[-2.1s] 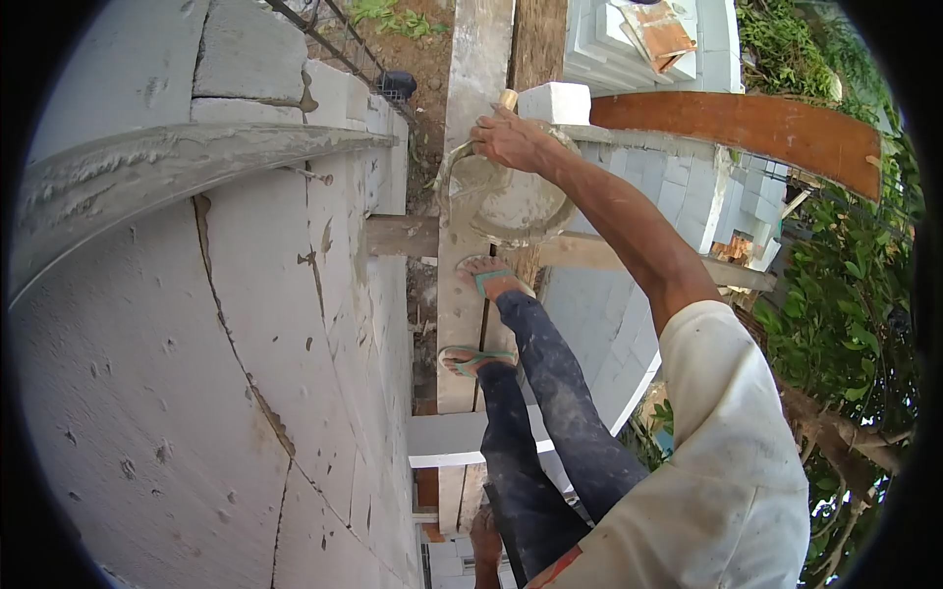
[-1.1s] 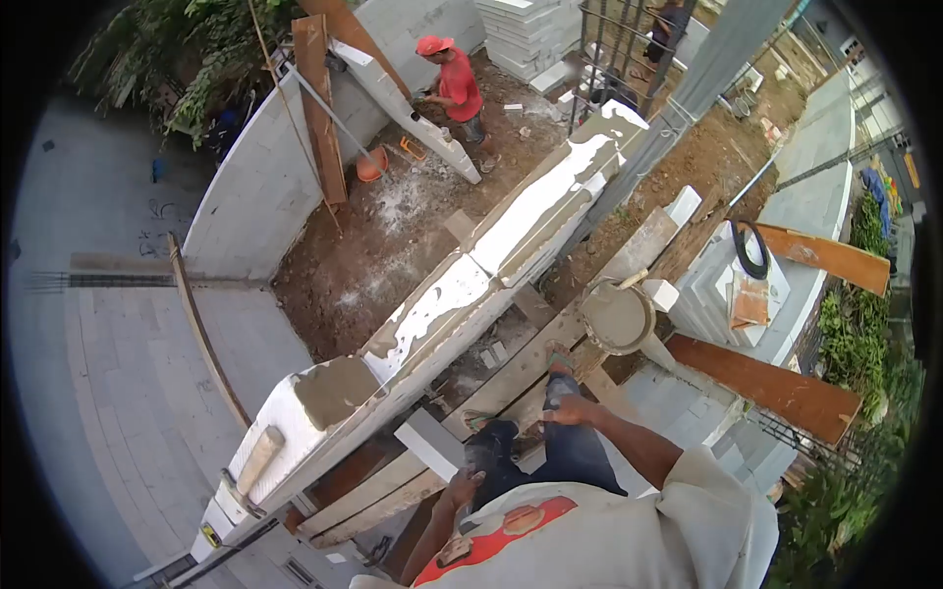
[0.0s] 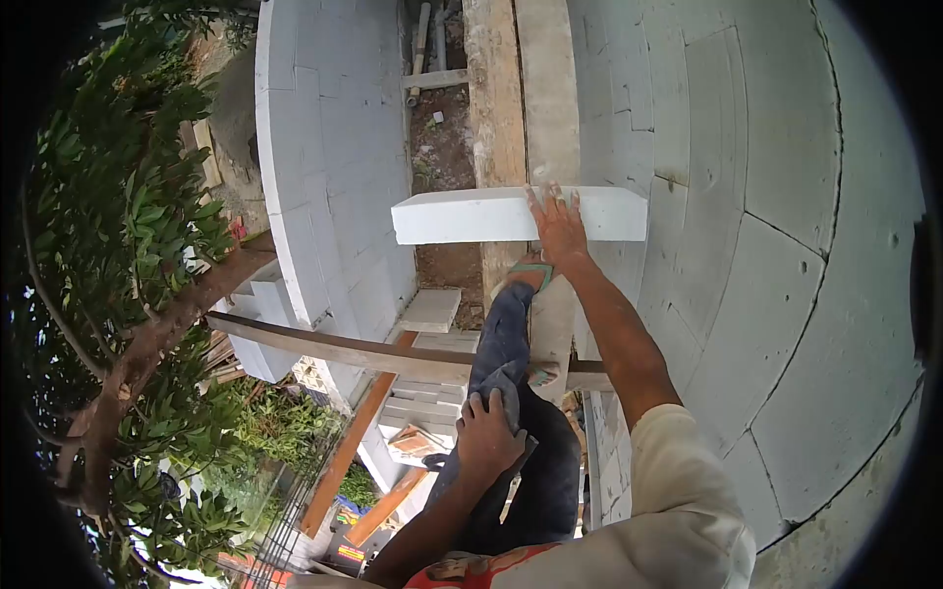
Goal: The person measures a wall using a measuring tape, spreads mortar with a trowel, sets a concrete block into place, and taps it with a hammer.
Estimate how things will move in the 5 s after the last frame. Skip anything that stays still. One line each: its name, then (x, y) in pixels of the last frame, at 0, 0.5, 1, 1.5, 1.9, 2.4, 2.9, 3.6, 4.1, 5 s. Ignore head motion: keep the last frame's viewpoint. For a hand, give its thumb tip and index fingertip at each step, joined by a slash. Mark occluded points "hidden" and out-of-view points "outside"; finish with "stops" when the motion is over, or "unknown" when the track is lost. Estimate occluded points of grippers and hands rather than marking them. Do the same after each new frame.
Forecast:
white concrete block: (516, 215) (515, 228) (571, 379) (567, 554) outside outside hidden outside outside outside
left hand: (522, 434)/(490, 391) (528, 428)/(495, 387) (529, 456)/(507, 408) (548, 584)/(614, 583) outside unknown
right hand: (548, 239)/(533, 188) (530, 241)/(523, 205) (572, 454)/(615, 420) outside outside unknown

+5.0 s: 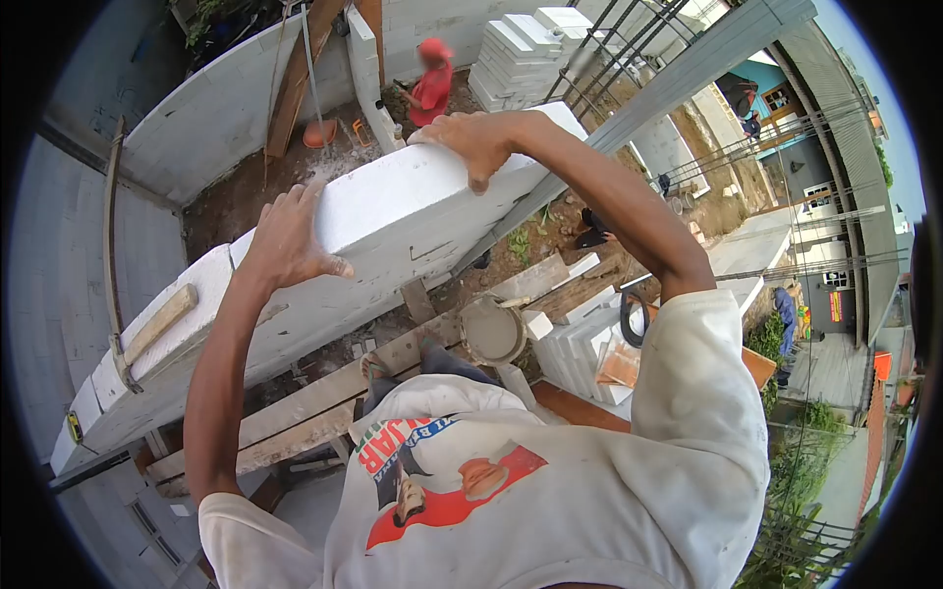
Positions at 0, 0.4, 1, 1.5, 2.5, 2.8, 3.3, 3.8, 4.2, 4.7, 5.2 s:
white concrete block: (413, 199) (396, 210) (396, 210) (396, 210) (373, 222) (375, 224) (378, 222) (393, 215) (393, 211) (402, 208) (415, 200)
claw hammer with wooden handle: (150, 331) (150, 331) (153, 331) (147, 290) (349, 366) (321, 356) (326, 357) (366, 314) (323, 297) (380, 258) (531, 173)
left hand: (347, 283)/(319, 184) (211, 278)/(186, 230) (150, 349)/(140, 323) (140, 380)/(117, 376) (263, 299)/(250, 234) (261, 296)/(248, 233) (262, 297)/(248, 227) (242, 273)/(250, 229) (242, 274)/(250, 228) (252, 268)/(266, 218) (349, 224)/(369, 154)
right hand: (482, 189)/(420, 137) (457, 216)/(453, 209) (165, 337)/(157, 312) (176, 335)/(191, 308) (345, 354)/(334, 364) (313, 344)/(304, 355) (319, 346)/(310, 358) (339, 369)/(365, 333) (321, 347)/(333, 288) (373, 330)/(392, 268) (537, 221)/(564, 166)

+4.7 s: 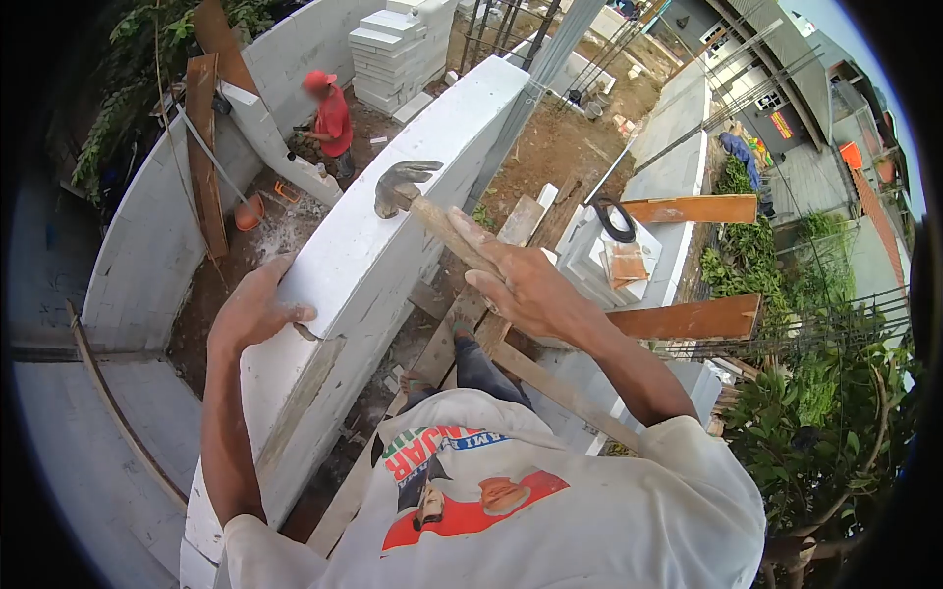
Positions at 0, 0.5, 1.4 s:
white concrete block: (405, 199) (420, 183) (401, 189)
claw hammer with wooden handle: (439, 224) (520, 107) (524, 119)
left hand: (314, 304)/(300, 256) (388, 217)/(369, 155) (384, 220)/(367, 158)
right hand: (475, 278)/(463, 219) (544, 139)/(541, 91) (545, 139)/(534, 98)

